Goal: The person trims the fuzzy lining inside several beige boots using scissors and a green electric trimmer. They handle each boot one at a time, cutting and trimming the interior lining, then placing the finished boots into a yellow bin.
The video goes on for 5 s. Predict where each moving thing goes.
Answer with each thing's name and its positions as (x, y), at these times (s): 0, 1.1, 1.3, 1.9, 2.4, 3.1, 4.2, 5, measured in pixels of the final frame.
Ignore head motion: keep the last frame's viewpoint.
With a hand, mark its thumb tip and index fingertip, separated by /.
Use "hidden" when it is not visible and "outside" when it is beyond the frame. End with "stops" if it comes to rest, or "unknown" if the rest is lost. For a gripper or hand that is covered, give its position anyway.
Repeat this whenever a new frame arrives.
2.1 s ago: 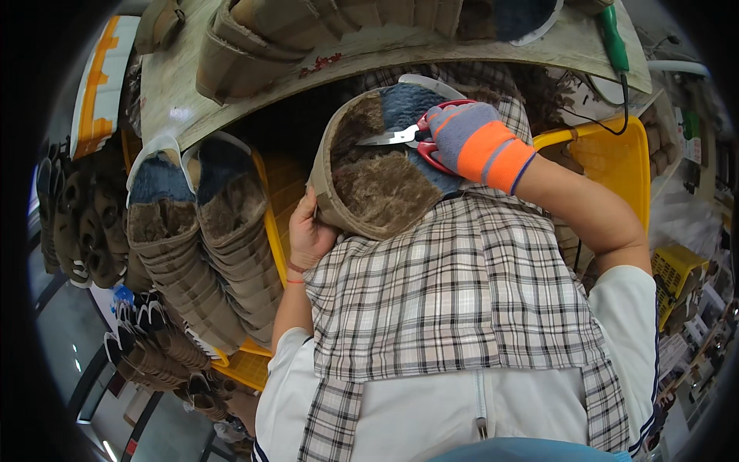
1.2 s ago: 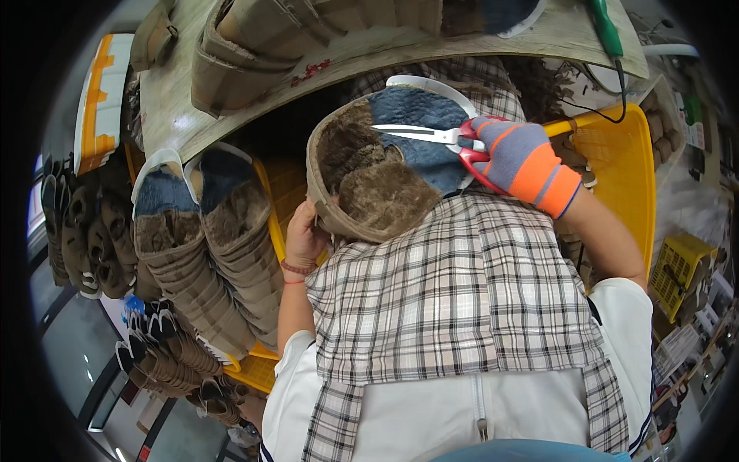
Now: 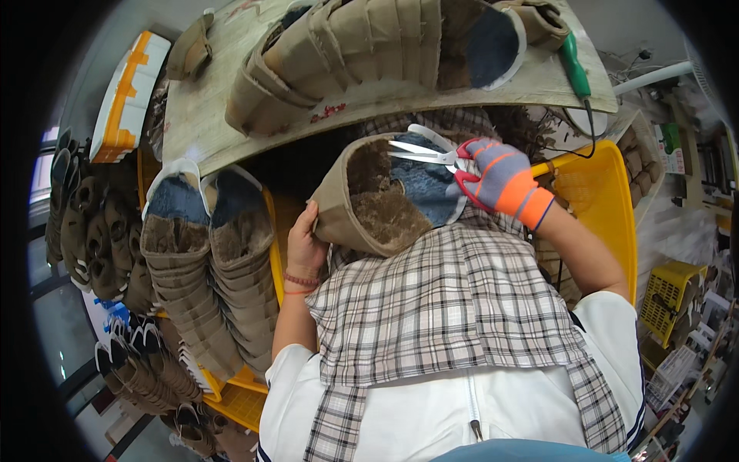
red-handled scissors: (448, 159) (497, 19) (491, 29) (519, 64) (531, 97) (445, 184) (436, 168) (519, 45)
beige fur-lined boot upper: (383, 192) (482, 46) (486, 56) (500, 61) (503, 62) (490, 70) (490, 70) hidden
beige fur-lined boot upper: (191, 49) (191, 49) (191, 49) (182, 48) (169, 66) (376, 193) (383, 190) (504, 64)
nested stack of beige boot uppers: (358, 49) (377, 48) (376, 56) (354, 62) (358, 64) (359, 69) (359, 69) (392, 45)
left hand: (310, 204)/(328, 186) (334, 20)/(336, 9) (336, 28)/(342, 15) (187, 55)/(193, 54) (155, 102)/(157, 91) (291, 221)/(312, 200) (314, 219)/(326, 199) (383, 17)/(375, 4)
right hand: (458, 179)/(462, 156) (456, 43)/(454, 25) (453, 53)/(449, 35) (515, 80)/(498, 62) (538, 100)/(518, 82) (464, 194)/(465, 172) (432, 195)/(441, 169) (480, 69)/(486, 46)

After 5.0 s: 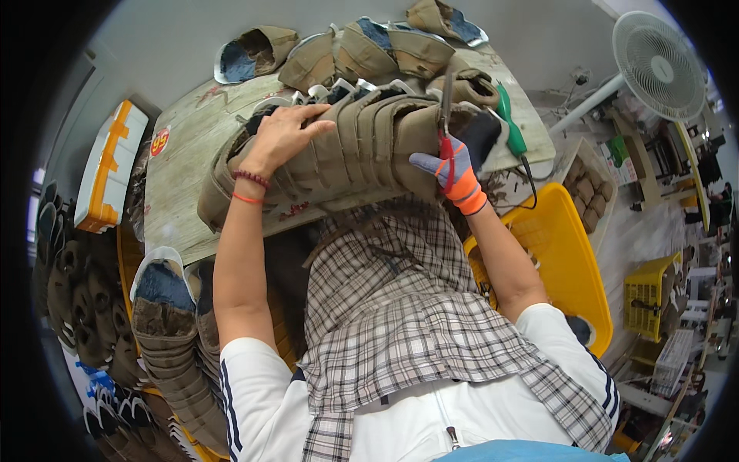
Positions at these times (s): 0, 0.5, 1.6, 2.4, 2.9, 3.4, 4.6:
red-handled scissors: (446, 129) (407, 120) (440, 129) (422, 110) (406, 101) (394, 111) (213, 112)
beige fur-lined boot upper: (436, 148) (407, 136) (421, 126) (423, 123) (409, 128) (403, 135) (222, 104)
nested stack of beige boot uppers: (341, 150) (299, 151) (320, 135) (318, 135) (281, 151) (277, 144) (174, 135)
left hand: (332, 124)/(324, 108) (308, 125)/(302, 95) (312, 126)/(263, 126) (281, 144)/(263, 139) (207, 199)/(211, 184) (218, 183)/(232, 171) (127, 220)/(124, 222)
right hand: (414, 159)/(419, 136) (379, 130)/(391, 122) (437, 132)/(416, 137) (404, 131)/(405, 120) (388, 119)/(383, 112) (372, 157)/(367, 137) (202, 130)/(218, 126)

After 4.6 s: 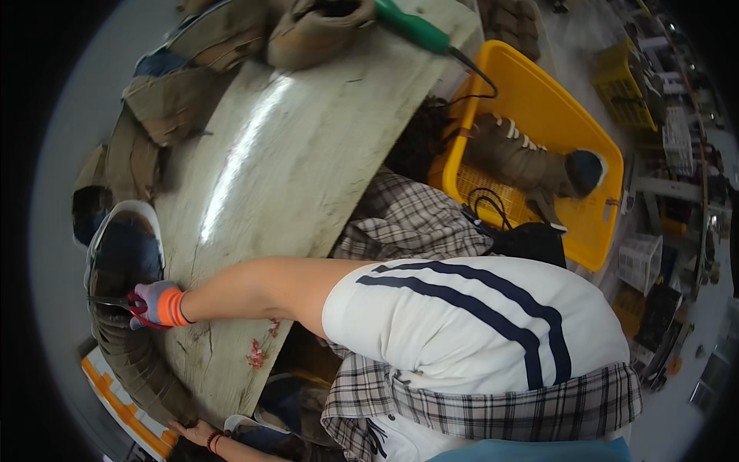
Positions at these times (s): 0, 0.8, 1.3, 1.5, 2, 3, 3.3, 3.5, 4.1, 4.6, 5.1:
red-handled scissors: (125, 304) (283, 144) (299, 133) (296, 135) (316, 93) (359, 292) (353, 293) (351, 296) (356, 290) (371, 302) (372, 333)
nested stack of beige boot uppers: (127, 346) (151, 385) stops
beige fur-lined boot upper: (133, 162) (133, 162) (133, 162) (137, 151) (187, 252) (334, 291) (342, 293) (343, 295) (347, 295) (351, 312) (355, 319)
left hand: (174, 417)/(174, 416) (172, 284)/(164, 277) (141, 187)/(108, 190) (127, 170)/(111, 173) (241, 326)/(229, 339) (322, 351)/(311, 338) (317, 348)/(307, 332) (321, 349)/(309, 334) (319, 351)/(315, 334) (345, 368)/(345, 359) (359, 367)/(349, 359)
right hand: (136, 329)/(139, 303) (297, 161)/(294, 138) (308, 153)/(312, 130) (306, 153)/(312, 130) (307, 125)/(321, 96) (378, 284)/(363, 274) (370, 285)/(353, 275) (369, 285)/(352, 274) (372, 286)/(360, 266) (390, 298)/(376, 284) (390, 320)/(380, 307)

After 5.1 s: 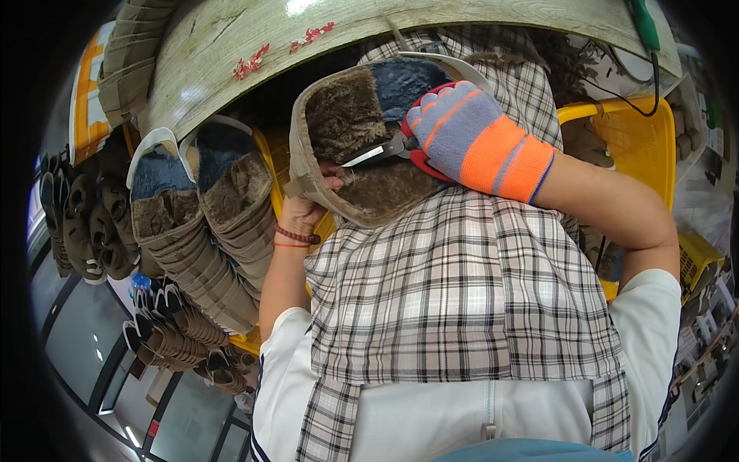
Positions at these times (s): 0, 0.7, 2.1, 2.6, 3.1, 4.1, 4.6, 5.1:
red-handled scissors: (395, 146) (419, 135) (429, 138) (413, 142) (378, 145) (576, 19) (596, 62) (612, 25)
beige fur-lined boot upper: (372, 139) (373, 140) (363, 135) (360, 138) (358, 136) (424, 79) (532, 91) (567, 69)
left hand: (333, 181)/(330, 166) (325, 176)/(322, 162) (304, 173)/(315, 159) (299, 175)/(311, 169) (287, 162)/(303, 166) (330, 86)/(289, 18) (488, 79)/(486, 74) (488, 16)/(483, 8)
right hand: (425, 151)/(430, 128) (446, 144)/(446, 116) (455, 148)/(462, 128) (442, 142)/(445, 126) (415, 147)/(423, 136) (541, 49)/(471, 12) (566, 72)/(529, 47) (573, 46)/(527, 4)

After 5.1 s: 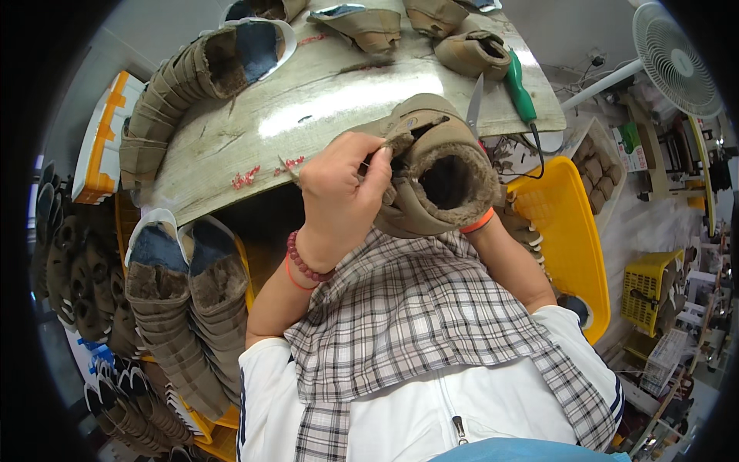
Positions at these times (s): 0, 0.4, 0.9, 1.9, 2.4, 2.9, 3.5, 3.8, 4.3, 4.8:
red-handled scissors: (472, 125) (450, 63) (362, 75) (380, 25) (307, 203) (375, 220) (366, 236) (367, 251) (360, 254) (355, 241)
beige fur-lined boot upper: (427, 167) (361, 111) (320, 99) (246, 123) stops
beige fur-lined boot upper: (364, 25) (364, 25) (364, 25) (361, 73) (339, 224) (338, 228) (335, 232) (335, 234) (326, 238) (326, 243)
left hand: (382, 153)/(381, 149) (307, 106)/(318, 101) (281, 113)/(295, 105) (222, 186)/(223, 179) (294, 238)/(306, 231) (287, 262)/(297, 257) (283, 266)/(291, 257) (280, 246)/(288, 238) (282, 239)/(288, 231) (269, 249)/(273, 241)
right hand: (449, 151)/(420, 133) (407, 118)/(393, 75) (330, 115)/(341, 85) (361, 60)/(375, 38) (318, 234)/(322, 210) (389, 230)/(391, 211) (384, 238)/(385, 223) (387, 251)/(385, 238) (381, 252)/(386, 242) (376, 241)/(381, 229)

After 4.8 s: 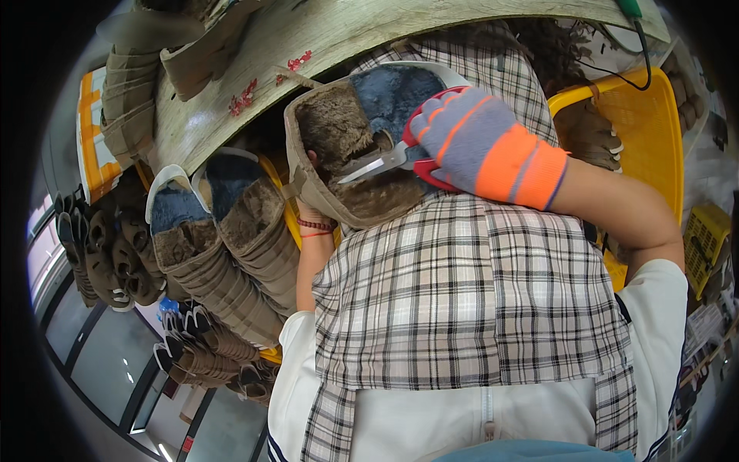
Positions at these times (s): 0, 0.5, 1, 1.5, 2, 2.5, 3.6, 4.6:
red-handled scissors: (397, 156) (395, 170) (396, 161) (377, 165) (380, 164) (412, 131) (611, 34) outside
beige fur-lined boot upper: (202, 52) (202, 52) (202, 52) (202, 52) (202, 52) (202, 52) (202, 52) (237, 53)
beige fur-lined boot upper: (367, 143) (368, 152) (363, 151) (363, 151) (363, 150) (366, 152) (523, 68) outside
left hand: (298, 165)/(303, 152) (315, 193)/(316, 183) (309, 192)/(312, 182) (308, 191)/(312, 181) (307, 190)/(311, 182) (305, 191)/(311, 174) (213, 107)/(205, 103) (215, 100)/(216, 75)
right hand: (427, 155)/(433, 137) (423, 171)/(434, 153) (427, 149)/(430, 142) (403, 166)/(410, 143) (407, 157)/(409, 147) (427, 168)/(435, 121) (579, 64)/(547, 39) outside

